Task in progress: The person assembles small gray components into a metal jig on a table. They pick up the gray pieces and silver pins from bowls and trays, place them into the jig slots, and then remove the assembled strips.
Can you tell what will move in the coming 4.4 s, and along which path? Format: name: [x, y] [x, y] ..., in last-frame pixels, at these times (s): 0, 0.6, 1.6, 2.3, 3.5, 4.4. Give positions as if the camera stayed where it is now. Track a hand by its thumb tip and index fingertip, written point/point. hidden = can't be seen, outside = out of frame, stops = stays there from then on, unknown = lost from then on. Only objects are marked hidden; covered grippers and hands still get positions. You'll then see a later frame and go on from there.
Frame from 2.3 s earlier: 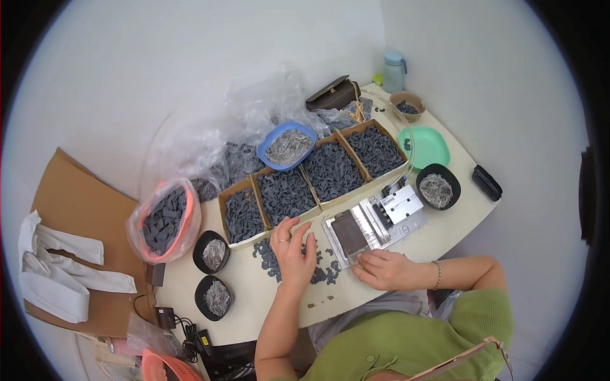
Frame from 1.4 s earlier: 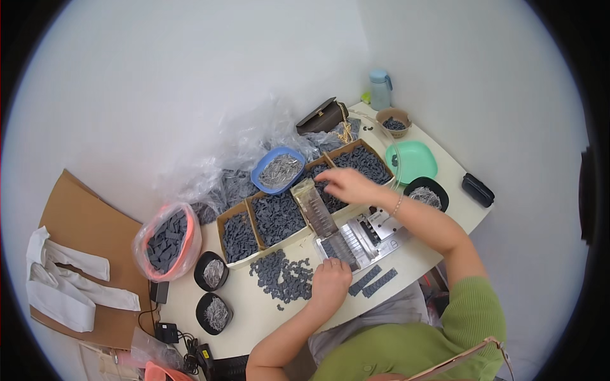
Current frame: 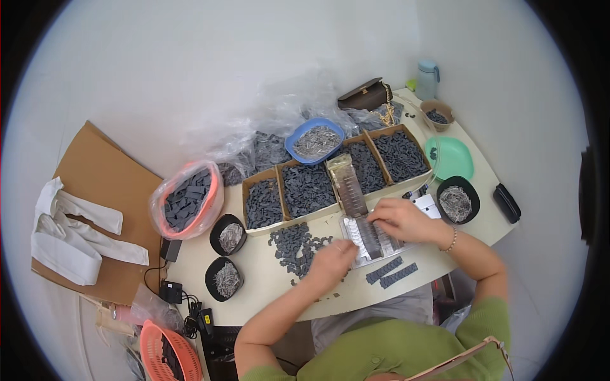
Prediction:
left hand: [345, 254]/[352, 244] [358, 263]/[364, 255] [319, 190]/[312, 186] [358, 267]/[367, 251] [360, 255]/[358, 240] [329, 231]/[332, 227]
right hand: [380, 223]/[373, 218] [370, 248]/[365, 243] [373, 173]/[370, 172] [367, 168]/[368, 166] [372, 235]/[361, 231] [364, 237]/[358, 232]

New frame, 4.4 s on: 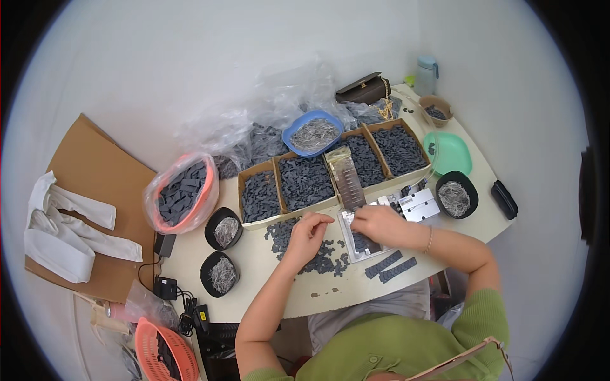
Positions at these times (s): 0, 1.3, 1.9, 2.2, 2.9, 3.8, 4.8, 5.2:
left hand: [326, 226]/[329, 221] [300, 233]/[301, 229] [338, 222]/[341, 217] [350, 229]/[348, 221] [292, 243]/[290, 236] [219, 270]/[216, 271] [364, 247]/[364, 240] [358, 261]/[359, 244]
right hand: [361, 232]/[356, 226] [330, 229]/[326, 228] [366, 241]/[355, 230] [428, 150]/[424, 142] [450, 156]/[448, 150] [360, 226]/[355, 219] [455, 192]/[456, 188] [381, 240]/[376, 235]

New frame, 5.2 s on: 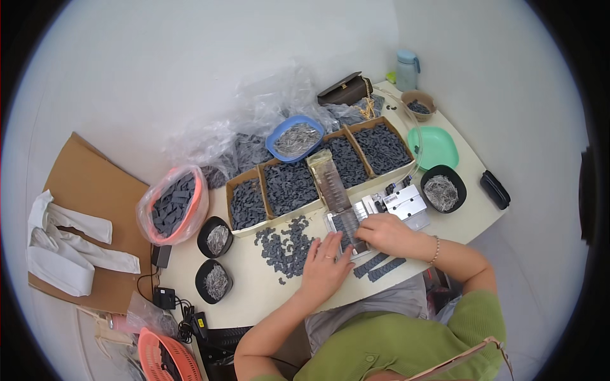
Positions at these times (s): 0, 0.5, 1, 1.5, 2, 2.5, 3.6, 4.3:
left hand: [347, 261]/[347, 245] [223, 242]/[221, 238] [220, 236]/[219, 237] [351, 242]/[349, 238] [359, 258]/[355, 238] [355, 257]/[341, 229] [360, 253]/[346, 223] [354, 246]/[346, 220]
right hand: [369, 239]/[364, 235] [354, 205]/[344, 200] [302, 152]/[301, 146] [308, 137]/[309, 134] [351, 219]/[349, 213] [363, 225]/[353, 214] [358, 233]/[351, 213] [367, 248]/[360, 233]

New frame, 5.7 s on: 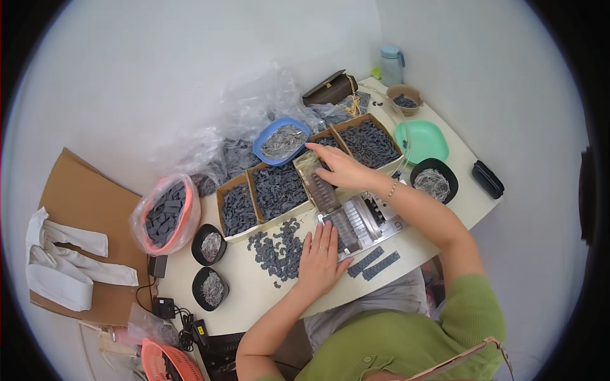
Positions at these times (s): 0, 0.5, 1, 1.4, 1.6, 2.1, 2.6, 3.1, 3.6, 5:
hinged clear jig lid: [316, 183] [338, 225] [339, 229] [339, 228] [323, 194] [318, 181] stops
left hand: [348, 257]/[335, 229] [351, 264]/[348, 246] [309, 264]/[306, 254] [319, 264]/[319, 254] [336, 261]/[336, 248] [333, 246]/[332, 242] [173, 199]/[171, 198] [241, 213]/[240, 209] [338, 263]/[343, 250] [327, 231]/[326, 225]
right hand: [320, 169]/[311, 145] [337, 220]/[325, 208] [361, 271]/[350, 262] [362, 255]/[351, 252] [335, 187]/[327, 172] [372, 141]/[367, 138] [374, 159]/[373, 156] [360, 188]/[354, 184] [349, 235]/[346, 230] [333, 167]/[332, 166]

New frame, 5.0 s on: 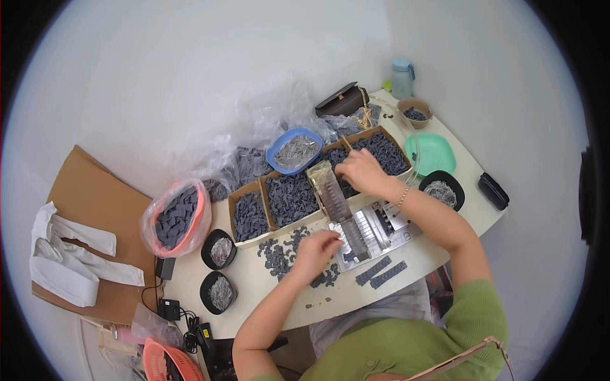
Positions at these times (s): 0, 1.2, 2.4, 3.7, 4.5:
left hand: [337, 240]/[336, 234] [308, 242]/[308, 238] [315, 257]/[320, 247] [333, 243]/[332, 235] [315, 239]/[315, 235]
right hand: [345, 177]/[344, 177] [330, 253]/[327, 248] [313, 237]/[311, 234] [423, 154]/[421, 148] [422, 162]/[420, 156]

